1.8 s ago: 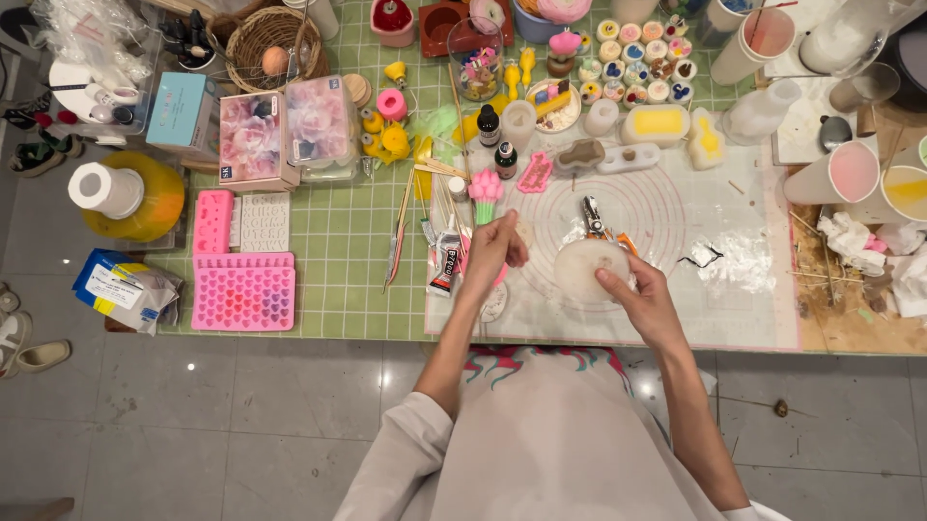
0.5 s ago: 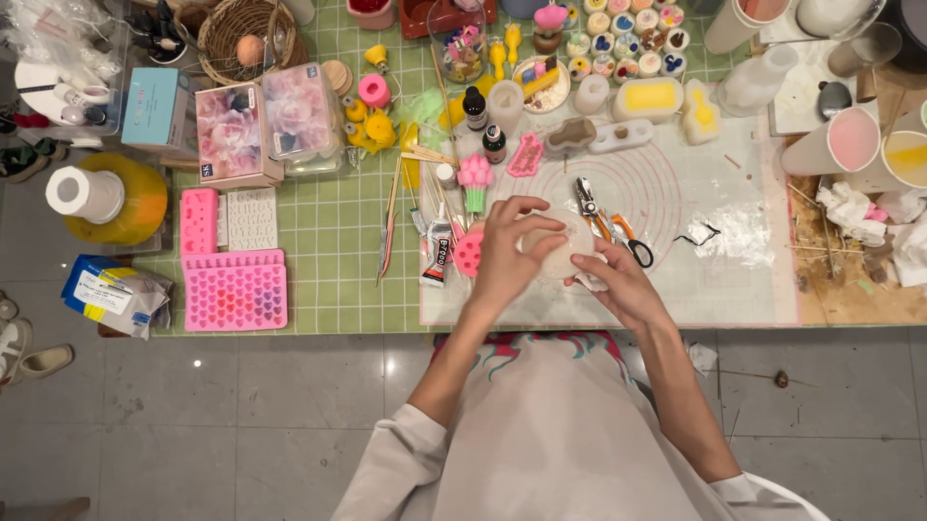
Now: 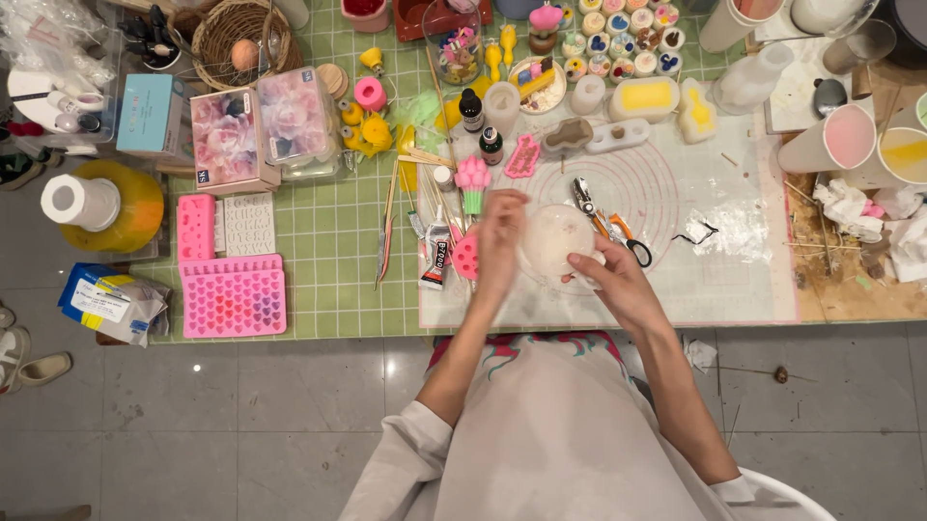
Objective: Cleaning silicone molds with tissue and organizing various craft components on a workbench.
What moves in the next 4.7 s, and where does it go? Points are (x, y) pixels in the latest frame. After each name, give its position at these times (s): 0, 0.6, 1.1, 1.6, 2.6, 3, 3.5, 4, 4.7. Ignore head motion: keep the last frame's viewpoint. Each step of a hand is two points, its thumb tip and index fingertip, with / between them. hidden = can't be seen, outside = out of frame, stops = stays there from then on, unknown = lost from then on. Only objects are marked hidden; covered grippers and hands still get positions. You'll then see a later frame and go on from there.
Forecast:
clear round silicone mold: (556, 242) (562, 271) (594, 220) (618, 204) (636, 212) (549, 237) (439, 258) (320, 279) (199, 204)
crumpled white tissue: (587, 281) (597, 294) (613, 269) (617, 259) (619, 265) (611, 269) (545, 230) (436, 250) hidden
left hand: (520, 216)/(524, 208) (582, 238)/(578, 236) (575, 240)/(572, 215) (552, 229)/(554, 235) (559, 247)/(555, 241) (553, 230)/(548, 232) (481, 234)/(464, 234) (362, 274)/(361, 276) (300, 230)/(292, 222)
right hand: (572, 259)/(561, 244) (577, 273)/(569, 273) (631, 229)/(602, 221) (648, 225)/(623, 211) (640, 244)/(643, 221) (599, 247)/(594, 246) (535, 220)/(540, 220) (419, 233)/(423, 239) (487, 258)/(511, 240)

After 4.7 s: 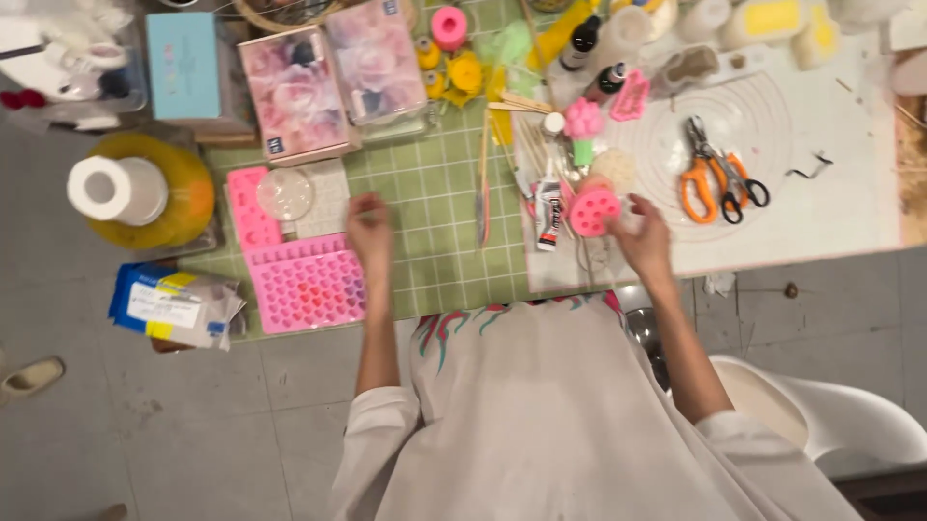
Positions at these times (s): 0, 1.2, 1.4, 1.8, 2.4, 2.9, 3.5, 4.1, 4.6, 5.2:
crumpled white tissue: hidden (733, 185) (716, 165) (698, 147) hidden hidden (588, 223) (594, 173) (574, 159) (568, 155)
round pink mold with holes: (592, 211) (639, 58) (676, 184) (652, 258) (572, 229) (560, 237) (556, 227) (551, 180) (536, 169) (532, 162)
B-7000 glue tube: (549, 211) (549, 211) (549, 211) (549, 211) (545, 193) (520, 188) (518, 176) outside outside outside
left hand: (378, 205)/(368, 195) (636, 106)/(644, 67) (662, 203)/(680, 173) (656, 242)/(646, 240) (563, 188)/(549, 182) (532, 195)/(520, 195) (524, 190)/(512, 184) outside outside outside
right hand: (608, 219)/(633, 196) (756, 174)/(765, 151) (743, 156)/(755, 124) (724, 143)/(745, 109) (601, 220)/(593, 214) (588, 236)/(586, 231) (566, 225)/(572, 208) (569, 174)/(566, 160) (551, 161)/(549, 153) (547, 154)/(545, 146)

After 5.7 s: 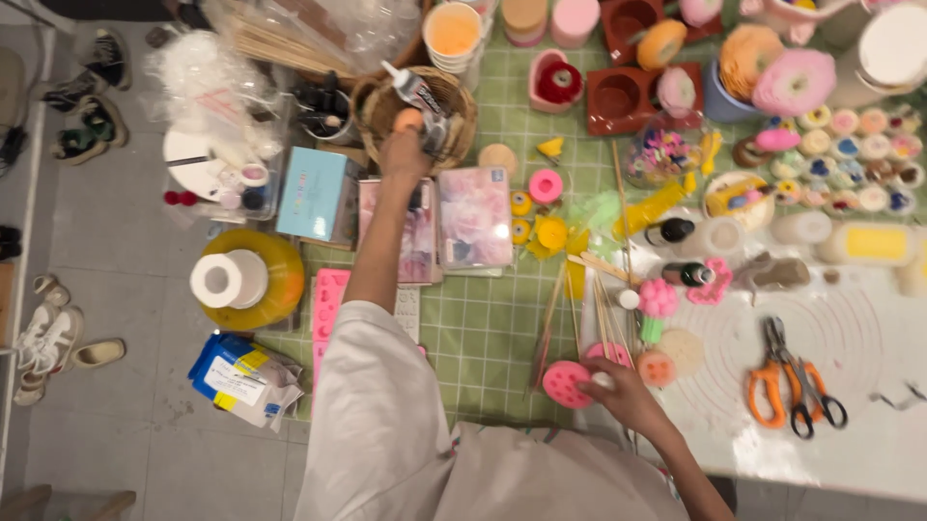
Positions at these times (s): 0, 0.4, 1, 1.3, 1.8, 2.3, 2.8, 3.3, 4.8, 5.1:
crumpled white tissue: (601, 381) hidden hidden hidden hidden (454, 129) hidden hidden hidden hidden
dark dropper bottle with silver collar: (687, 274) (687, 274) (687, 269) (698, 274) (589, 209) (444, 121) (433, 123) (404, 157) stops
left hand: (422, 156)/(412, 142) (405, 121)/(401, 118) (407, 132)/(402, 128) (421, 135)/(420, 131) (426, 126)/(422, 123) (419, 134)/(413, 125) (397, 123)/(386, 120) (380, 130)/(374, 123) (384, 164)/(385, 168) (338, 153)/(333, 161)
right hand: (580, 382)/(580, 367) (617, 337)/(619, 322) (668, 275)/(703, 266) (676, 283)/(712, 269) (570, 226)/(587, 196) (425, 136)/(439, 116) (416, 141)/(429, 117) (410, 175)/(404, 146) (400, 163)/(405, 135) (398, 167)/(416, 144)

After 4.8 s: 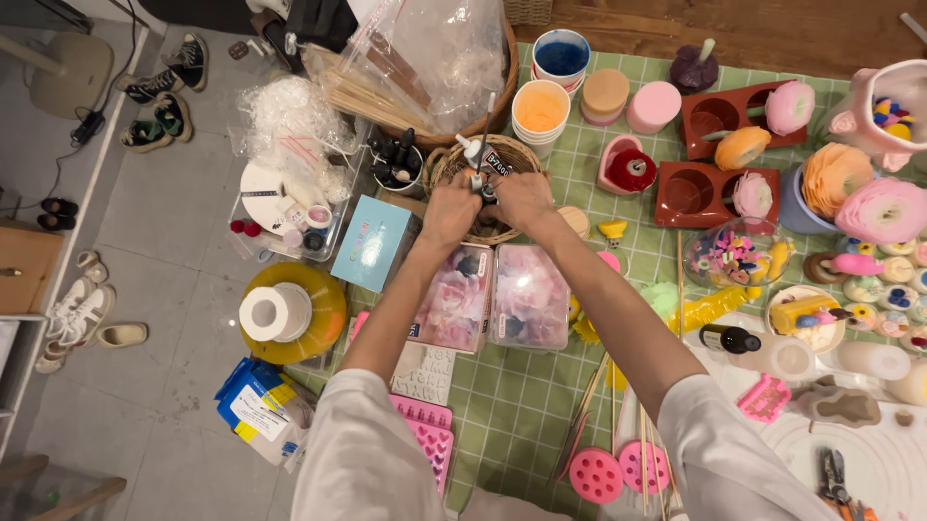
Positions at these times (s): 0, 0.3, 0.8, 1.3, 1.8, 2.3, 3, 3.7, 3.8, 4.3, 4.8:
crumpled white tissue: hidden hidden hidden (817, 298) hidden hidden hidden (787, 504) outside outside outside
dark dropper bottle with silver collar: (488, 194) (484, 197) (499, 212) stops
dark bottle with black cap: (729, 339) (729, 339) (729, 339) (729, 339) (730, 332) (724, 326) (516, 207) (533, 220) stops
bunch of wooden skewers: (649, 444) (649, 444) (649, 444) (649, 444) (649, 444) (649, 444) (649, 444) (649, 444) (649, 444) (649, 444) (655, 412)
left hand: (468, 207)/(467, 211) (434, 194)/(426, 200) (466, 196)/(472, 183) (527, 229)/(527, 209) (501, 225)/(515, 218) (485, 221)/(501, 205) (500, 228)/(504, 206) (574, 360)/(579, 350) (588, 388)/(590, 379) (577, 396)/(569, 391) (566, 399)/(563, 395)
right hand: (486, 212)/(496, 185) (483, 215)/(505, 196) (516, 201)/(509, 191) (812, 277)/(817, 268) (738, 355)/(758, 324) (735, 341)/(758, 327) (528, 202)/(527, 192) (818, 478)/(807, 475) outside outside (644, 427)/(668, 422)

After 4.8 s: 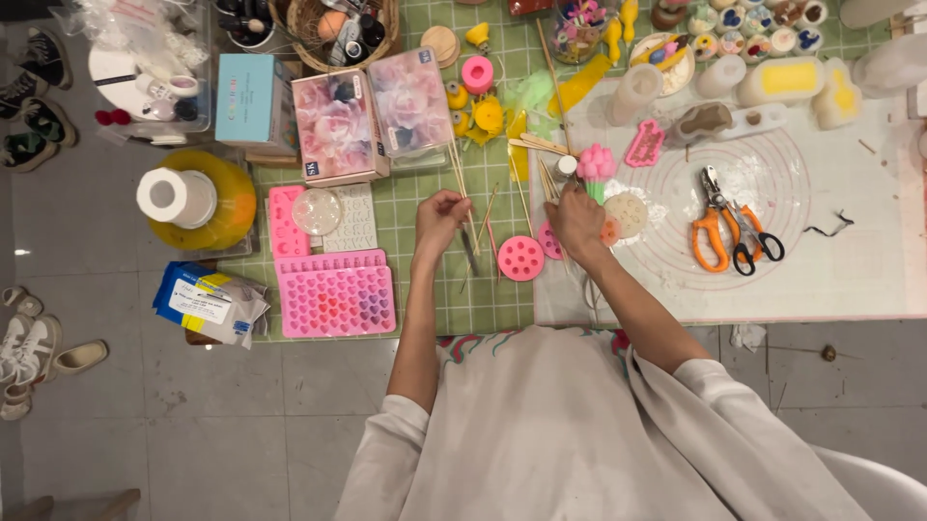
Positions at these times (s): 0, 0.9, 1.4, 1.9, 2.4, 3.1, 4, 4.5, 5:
crumpled white tissue: (591, 278) (578, 247) (616, 272) (623, 274) (607, 271) (620, 274) (606, 273) (591, 275) (741, 316)
bunch of wooden skewers: (552, 188) (565, 230) (594, 263) (605, 244) (608, 228) (622, 240) (607, 236) (594, 231) (779, 274)
metal tweezers: (471, 253) (464, 225) stops
left hand: (468, 200)/(466, 201) (557, 239)/(553, 241) (520, 215)/(524, 204) (526, 189)/(515, 189) (514, 182)/(509, 182) (474, 237)/(474, 231) (463, 216)/(451, 211) (466, 224)/(454, 219) (592, 223)/(591, 216)
right hand: (547, 206)/(567, 196) (561, 225)/(552, 238) (605, 218)/(589, 227) (611, 218)/(599, 241) (602, 219)/(583, 225) (634, 215)/(620, 228) (597, 221)/(587, 220) (580, 223)/(573, 225) (783, 250)/(769, 247)

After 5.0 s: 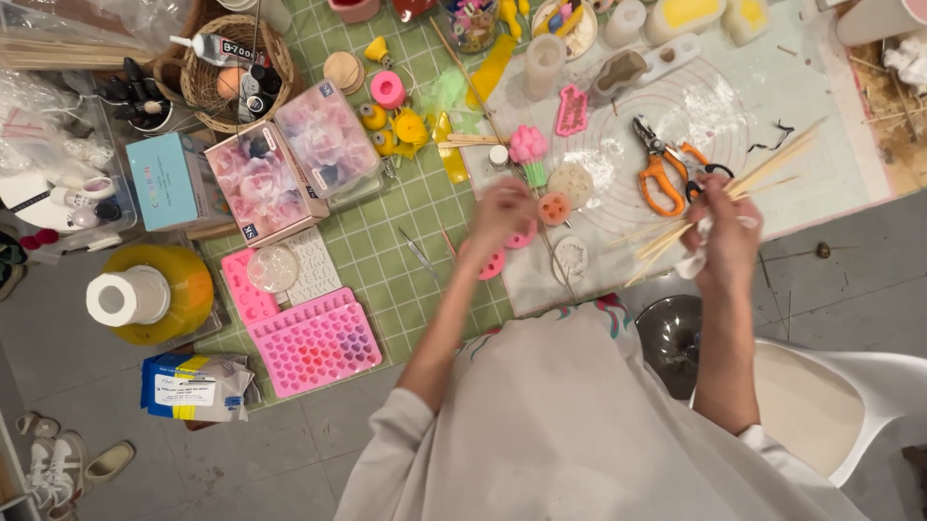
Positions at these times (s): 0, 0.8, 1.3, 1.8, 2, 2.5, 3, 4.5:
crumpled white tissue: (695, 258) (665, 277) (613, 244) (783, 342) (781, 347) (646, 250) (562, 239) (552, 197)
bunch of wooden skewers: (717, 205) (684, 220) (605, 225) (784, 327) (790, 332) (644, 230) (560, 210) (543, 165)
pink tulip bouquet candle: (529, 152) (529, 152) (529, 152) (529, 152) (529, 152) (520, 146) (526, 141) (492, 185)
left hand: (534, 211)/(531, 204) (523, 187)/(523, 194) (577, 179)/(581, 174) (520, 190)/(515, 185) (533, 185)/(530, 188) (535, 184)/(533, 192) (527, 203)/(529, 205) (484, 216)/(458, 164)
right hand: (712, 183)/(699, 183) (662, 214)/(651, 215) (580, 236)/(576, 236) (765, 308)/(760, 317) (766, 316)/(768, 314) (622, 231)/(615, 225) (528, 233)/(524, 228) (504, 213)/(538, 214)

